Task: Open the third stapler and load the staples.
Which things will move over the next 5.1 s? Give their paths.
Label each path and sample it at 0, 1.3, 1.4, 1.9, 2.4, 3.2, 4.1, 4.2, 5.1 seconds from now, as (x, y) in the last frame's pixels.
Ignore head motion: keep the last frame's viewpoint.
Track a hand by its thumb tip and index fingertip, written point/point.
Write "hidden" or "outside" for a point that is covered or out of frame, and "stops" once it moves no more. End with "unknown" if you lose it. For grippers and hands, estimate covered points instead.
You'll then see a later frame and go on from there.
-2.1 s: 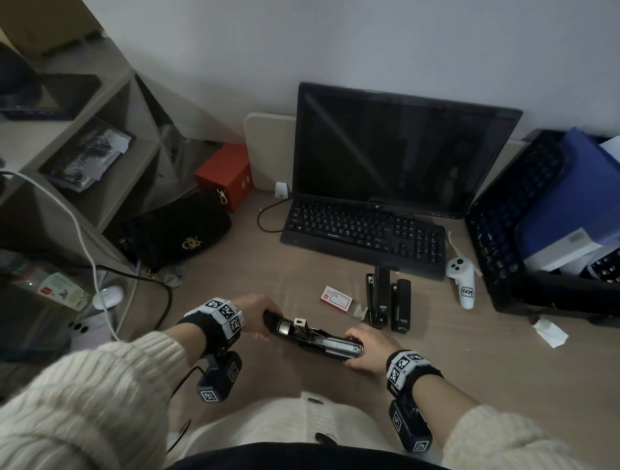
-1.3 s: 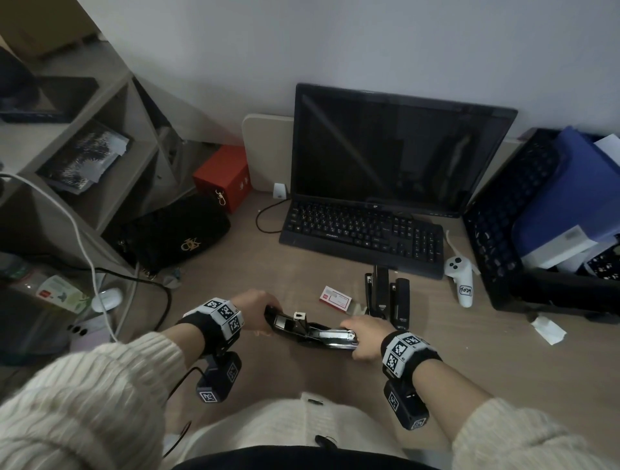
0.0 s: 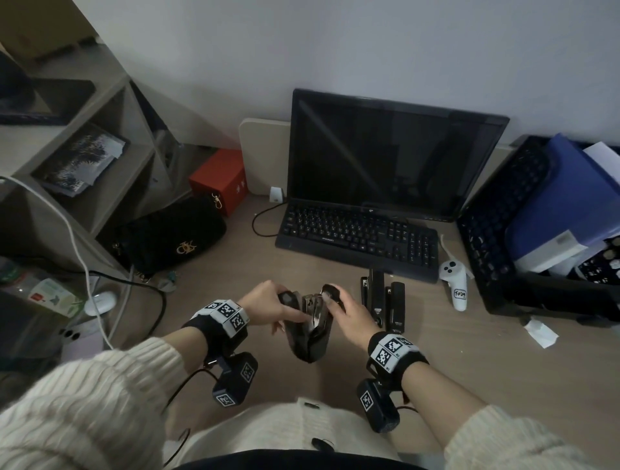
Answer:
gray-topped stapler: (310, 328) (319, 326) (319, 324) (317, 313) (310, 314) (313, 308) (293, 308) (284, 307) (285, 293)
left hand: (307, 319)/(294, 317) (327, 295)/(303, 317) (325, 292)/(303, 315) (323, 293)/(313, 290) (322, 290)/(315, 269) (321, 291)/(312, 269) (302, 292)/(297, 292) (290, 290)/(283, 291) (297, 276)/(281, 284)
right hand: (323, 295)/(325, 288) (301, 322)/(321, 291) (301, 319)/(322, 291) (301, 304)/(323, 283) (300, 307)/(314, 283) (305, 300)/(311, 274) (297, 313)/(316, 276) (309, 308)/(322, 286) (365, 301)/(376, 296)

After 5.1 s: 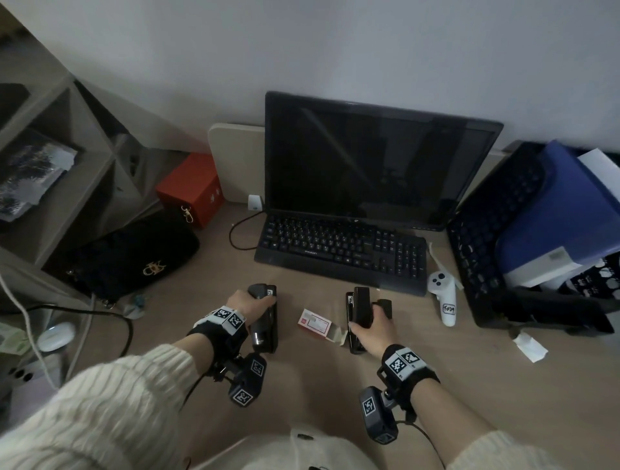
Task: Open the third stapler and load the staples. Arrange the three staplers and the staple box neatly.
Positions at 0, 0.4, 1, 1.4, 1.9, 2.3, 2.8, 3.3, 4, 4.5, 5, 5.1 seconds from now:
gray-topped stapler: (263, 317) (264, 313) (270, 309) (265, 307) (265, 300) (272, 292) (272, 292) (273, 292) (272, 304) stops
large black stapler: (359, 316) (359, 319) (339, 297) (295, 312) (316, 306) (298, 304) (295, 305) (292, 299) (291, 309) stops
small black stapler: (385, 309) (385, 309) (385, 309) (385, 309) (385, 309) (385, 309) (385, 309) (385, 309) (385, 309) (377, 310) (330, 296) (326, 297)
left hand: (276, 298)/(259, 305) (276, 302)/(258, 306) (287, 336)/(264, 313) (275, 355)/(266, 295) (277, 351)/(270, 297) (283, 341)/(273, 294) (283, 340)/(278, 315) (282, 338)/(279, 316) (284, 322)/(273, 305) (285, 326)/(275, 309) stops
right hand: (350, 322)/(361, 315) (351, 322)/(364, 317) (334, 291)/(343, 295) (284, 309)/(301, 312) (305, 302)/(324, 307) (289, 295)/(306, 305) (285, 326)/(304, 313) (284, 317)/(301, 312) (361, 299)/(387, 281) (368, 309)/(379, 315) (327, 289)/(339, 295) (318, 296)/(330, 300)

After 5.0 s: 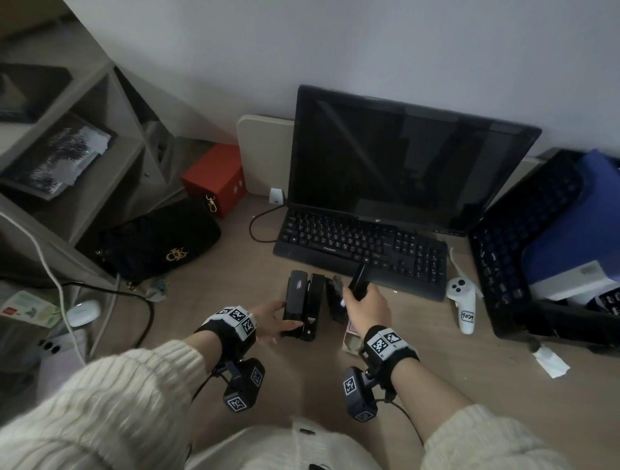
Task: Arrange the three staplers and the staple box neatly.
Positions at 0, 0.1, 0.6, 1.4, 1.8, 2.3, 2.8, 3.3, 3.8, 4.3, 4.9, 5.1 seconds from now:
small black stapler: (348, 294) (343, 294) (330, 308) (327, 310) (326, 310) (325, 318) stops
red and white staple box: (352, 335) (352, 335) (352, 335) (352, 335) (352, 335) (352, 335) (361, 320) (374, 317) (308, 345) (293, 334) (303, 327) (306, 326)
left hand: (302, 322)/(291, 303) (302, 322)/(295, 303) (300, 328)/(293, 305) (290, 343)/(290, 304) (290, 337)/(290, 304) (290, 328)/(282, 310) (294, 340)/(281, 313) (291, 318)/(278, 318) (318, 294)/(308, 301) (299, 279)/(304, 292) (310, 276)/(312, 289) (316, 276)/(318, 289)
right hand: (345, 287)/(356, 293) (335, 293)/(347, 298) (322, 303)/(333, 310) (323, 306)/(325, 325) (323, 305)/(329, 328) (364, 317)/(380, 321) (345, 327)/(364, 318) (358, 324)/(369, 313) (314, 331)/(315, 302) (348, 298)/(330, 305) (334, 289)/(324, 304) (335, 286)/(325, 301)

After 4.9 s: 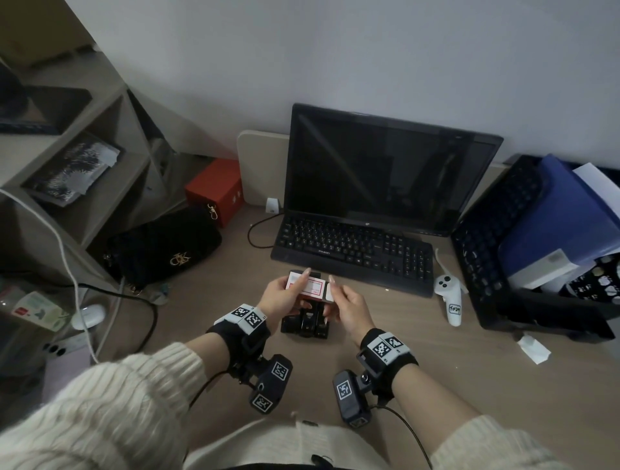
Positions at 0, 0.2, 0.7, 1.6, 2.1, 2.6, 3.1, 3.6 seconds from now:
red and white staple box: (309, 286) (312, 284) (314, 283) (324, 287) (325, 298) (345, 317) (336, 322) (338, 321)
left hand: (309, 269)/(311, 283) (314, 269)/(316, 282) (319, 267)/(321, 285) (313, 270)/(327, 291) (314, 272)/(319, 292) (298, 283)/(299, 287) (294, 291)/(295, 290) (293, 291)/(294, 292)
right hand: (331, 280)/(323, 294) (332, 277)/(324, 292) (332, 272)/(320, 290) (344, 272)/(324, 298) (334, 291)/(333, 287) (349, 318)/(354, 314) (341, 319)/(343, 324) (340, 321)/(345, 318)

